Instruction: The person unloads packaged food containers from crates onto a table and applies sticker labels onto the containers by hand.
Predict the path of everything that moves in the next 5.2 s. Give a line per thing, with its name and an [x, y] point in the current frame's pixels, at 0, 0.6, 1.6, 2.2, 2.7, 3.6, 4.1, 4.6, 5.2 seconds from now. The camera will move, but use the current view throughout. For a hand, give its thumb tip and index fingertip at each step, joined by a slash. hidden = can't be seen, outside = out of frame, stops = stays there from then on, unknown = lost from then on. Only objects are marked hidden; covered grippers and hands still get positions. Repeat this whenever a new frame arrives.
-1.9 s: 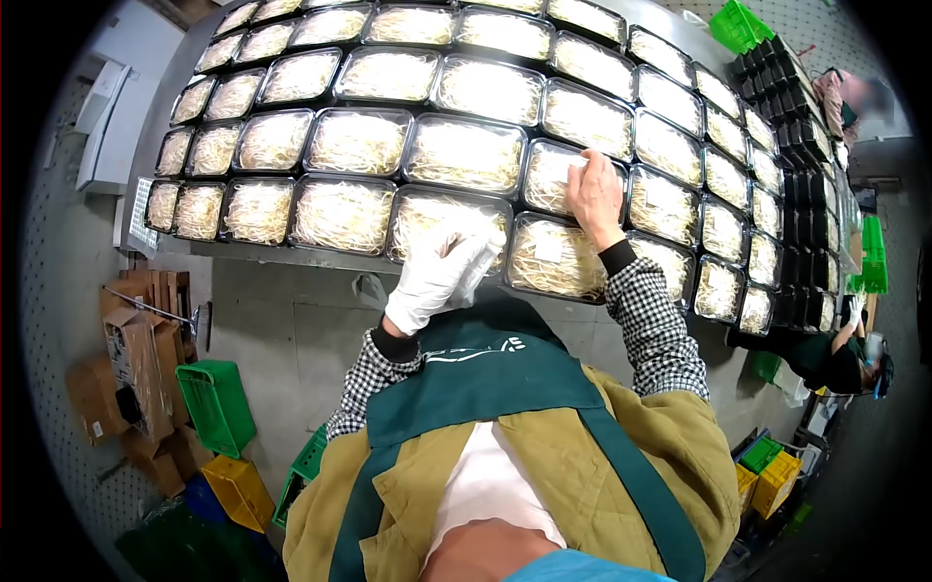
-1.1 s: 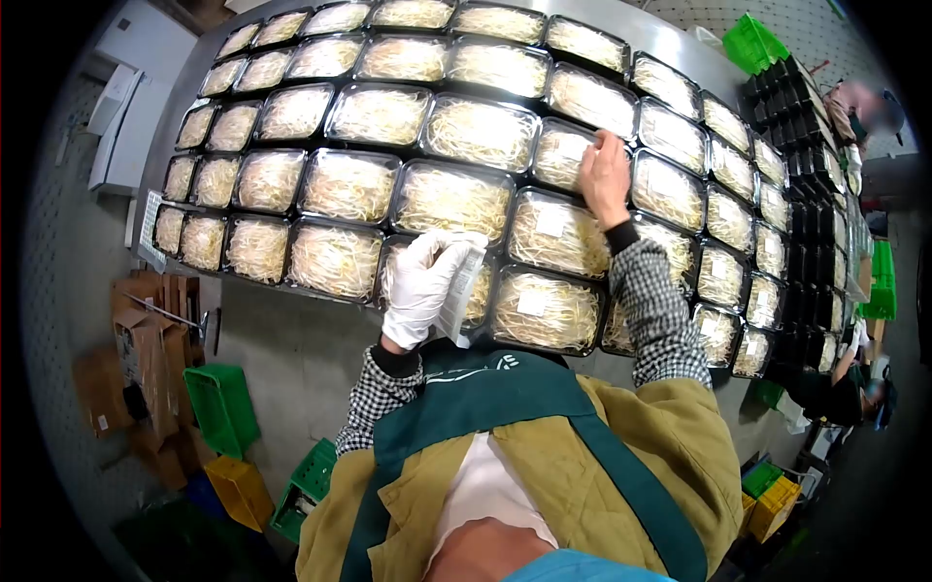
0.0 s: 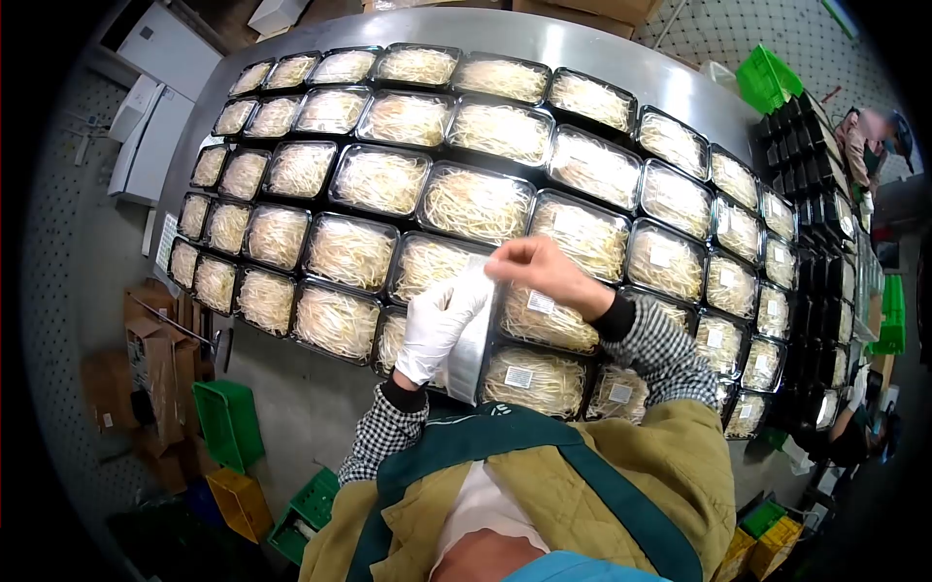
white strip of sticker labels: [472, 332] [427, 387] [284, 422] [299, 412] [328, 365] [341, 310] [322, 314] [322, 322] [249, 356]
small white sticker label: hidden hidden hidden [363, 310] [377, 294] [400, 269] stops
left hand: [473, 296]/[477, 293] [405, 358]/[407, 345] [279, 407]/[280, 403] [301, 388]/[308, 385] [325, 333]/[328, 339] [334, 299]/[341, 298] [318, 297]/[321, 294] [324, 282]/[326, 279] [179, 370]/[179, 358]
right hand: [496, 257]/[495, 261] [593, 99]/[596, 91] [375, 358]/[385, 359] [373, 320]/[384, 322] [340, 328]/[345, 326] [365, 243]/[369, 243] [440, 147]/[449, 138] [327, 272]/[331, 264] [489, 69]/[509, 64]

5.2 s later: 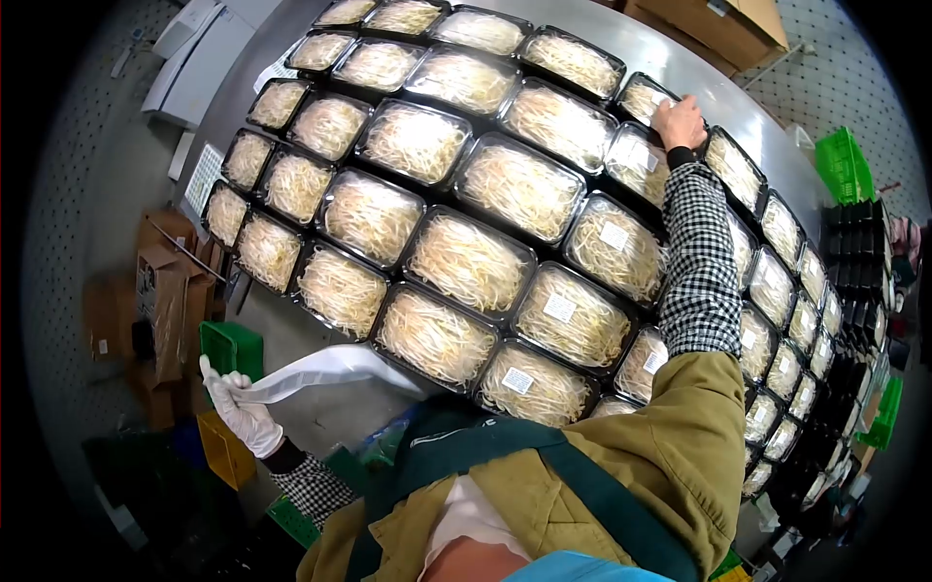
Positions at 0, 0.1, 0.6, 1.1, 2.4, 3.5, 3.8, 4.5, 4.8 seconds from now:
white strip of sticker labels: [323, 368] [306, 371] [350, 384] [307, 359] [296, 372] [319, 333] [315, 333] [322, 329] [284, 321]
small white sticker label: hidden hidden hidden hidden hidden hidden hidden [486, 150] [546, 101]
left hand: [222, 381]/[220, 361] [243, 376]/[237, 356] [349, 363]/[351, 364] [304, 337]/[309, 337] [298, 361]/[303, 360] [323, 296]/[329, 301] [329, 307]/[338, 300] [344, 293]/[350, 292] [253, 271]/[260, 266]
right hand: [666, 99]/[683, 101] [672, 105]/[683, 103] [368, 372]/[370, 370] [317, 366]/[320, 360] [388, 329]/[398, 332] [378, 282]/[387, 276] [464, 186]/[479, 194] [459, 159]/[464, 159] [533, 100]/[549, 93]

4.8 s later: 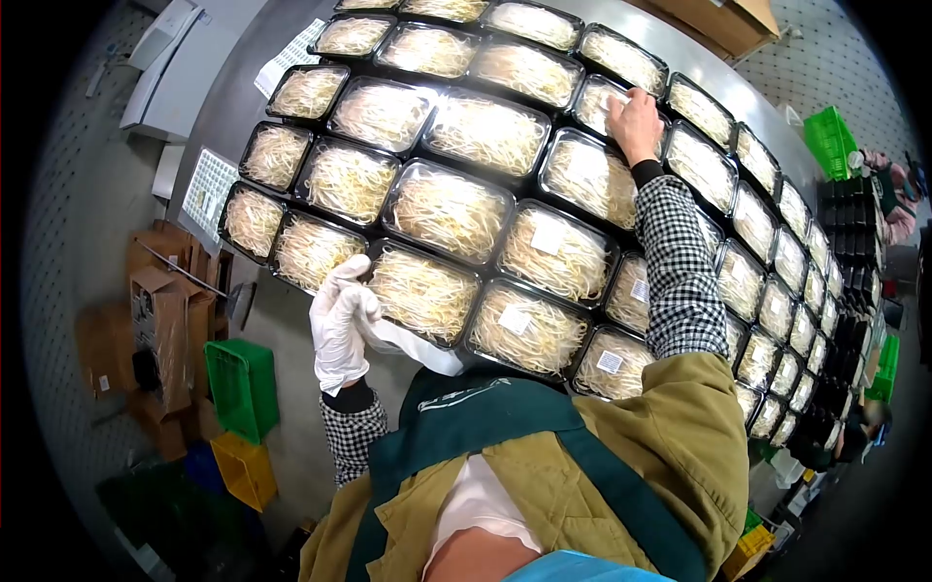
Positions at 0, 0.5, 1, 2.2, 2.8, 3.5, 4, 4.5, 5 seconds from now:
white strip of sticker labels: [408, 343] [453, 326] [385, 346] [272, 317] [285, 340] [315, 282] [320, 280] [322, 279] [350, 253]
small white sticker label: hidden hidden hidden hidden [372, 262] [399, 282] stops
left hand: [355, 287]/[362, 279] [459, 277]/[461, 277] [326, 307]/[327, 295] [257, 293]/[267, 285] [285, 309]/[292, 314] [313, 261]/[319, 268] [323, 245]/[331, 246] [329, 240]/[341, 225] [356, 216]/[363, 220]
right hand: [616, 100]/[629, 95] [551, 142]/[547, 144] [628, 42]/[638, 38] [284, 348]/[286, 326] [320, 276]/[327, 278] [329, 250]/[334, 250] [432, 135]/[442, 126] [486, 52]/[502, 55] [365, 187]/[368, 193]

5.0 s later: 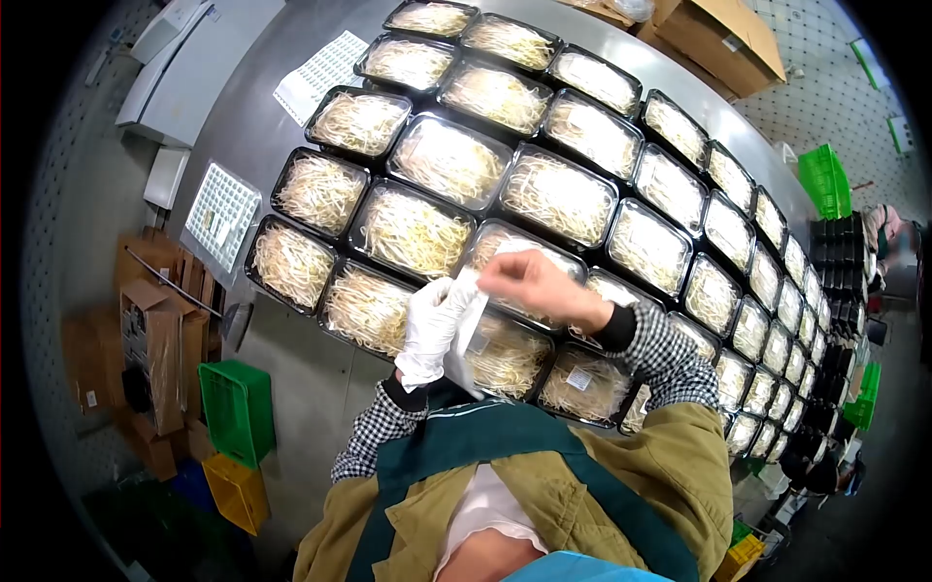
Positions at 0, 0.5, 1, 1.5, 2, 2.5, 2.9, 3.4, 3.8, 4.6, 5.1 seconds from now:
white strip of sticker labels: [465, 332] [462, 359] [415, 386] [265, 392] [282, 381] [296, 379] [262, 402] [273, 418] [280, 436] [295, 443] [293, 437]
small white sticker label: hidden hidden hidden hidden hidden [322, 299] [344, 242] hidden hidden hidden hidden
left hand: [467, 289]/[472, 293] [458, 333]/[462, 321] [415, 347]/[426, 349] [258, 378]/[267, 367] [281, 363]/[290, 354] [294, 354]/[302, 354] [241, 359]/[250, 360] [258, 379]/[266, 376] [262, 399]/[268, 398] [276, 406]/[283, 405] [271, 400]/[280, 400]
right hand: [491, 266]/[486, 268] [596, 64]/[608, 62] [429, 356]/[431, 355] [316, 325]/[330, 327] [319, 314]/[330, 312] [324, 304]/[333, 305] [345, 243]/[354, 225] [168, 561]/[157, 544] outside/[186, 576] outside outside/[208, 580]

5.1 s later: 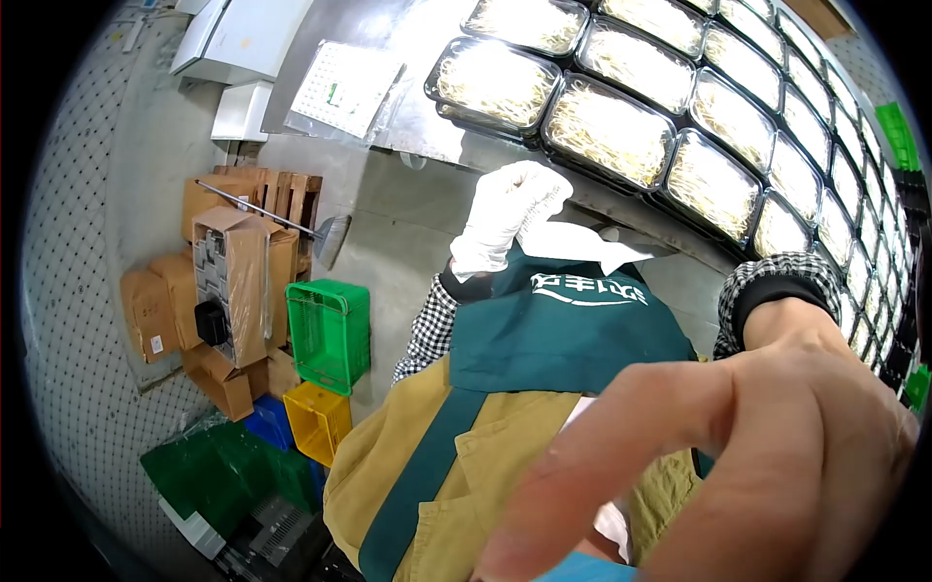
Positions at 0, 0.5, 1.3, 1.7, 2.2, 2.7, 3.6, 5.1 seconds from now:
white strip of sticker labels: [575, 243] [567, 239] [554, 242] [565, 236] [529, 210] [530, 182] [541, 226] [565, 232]
left hand: [554, 181]/[560, 186] [546, 178]/[553, 181] [537, 182]/[543, 183] [545, 171]/[553, 175] [544, 172]/[548, 154] [533, 147]/[534, 135] [542, 175]/[555, 165] [587, 187]/[602, 179]
right hand: [704, 564]/[617, 568] [667, 565]/[591, 557] outside [657, 579]/[614, 571] [511, 249]/[511, 240] [503, 257]/[505, 242] [577, 176]/[570, 156] [610, 174]/[603, 185]

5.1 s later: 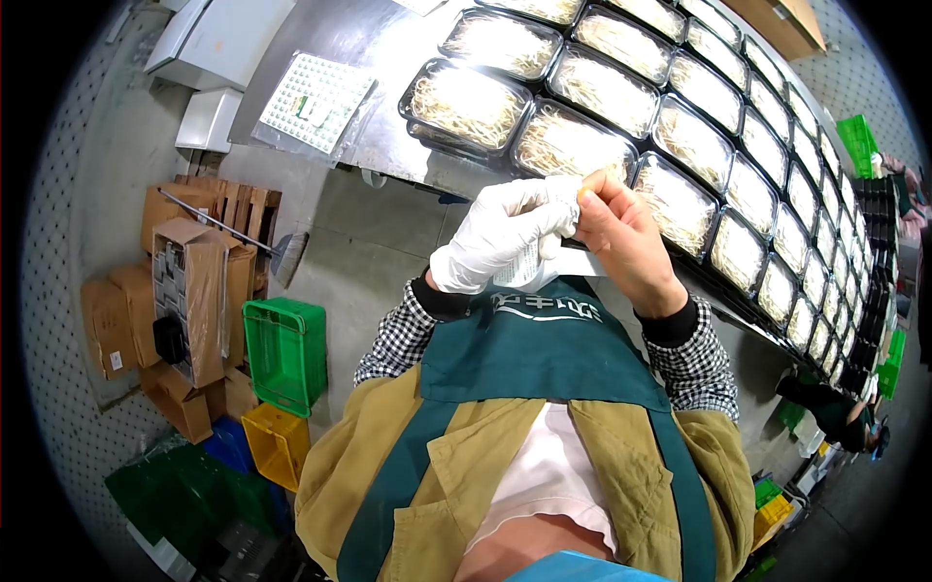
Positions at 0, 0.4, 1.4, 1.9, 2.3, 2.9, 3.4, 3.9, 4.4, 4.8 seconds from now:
white strip of sticker labels: [542, 250] [542, 228] [551, 198] [551, 144] [581, 144] [605, 124] [485, 151] [557, 86] [602, 38] [579, 66]
small white sticker label: hidden hidden hidden hidden hidden [604, 67] outside stops
left hand: [564, 207]/[576, 199] [549, 203]/[552, 199] [518, 214]/[530, 202] [553, 124]/[522, 76] [566, 113]/[570, 121] [603, 103]/[609, 103] [330, 95]/[338, 82] [488, 40]/[481, 45] [595, 25]/[595, 36] [575, 42]/[561, 49]
right hand: [586, 194]/[578, 205] [604, 169]/[607, 154] [607, 20]/[621, 18] [562, 120]/[555, 117] [592, 121]/[596, 97] [632, 58]/[628, 58] outside outside/[711, 0] [618, 18]/[609, 25] outside

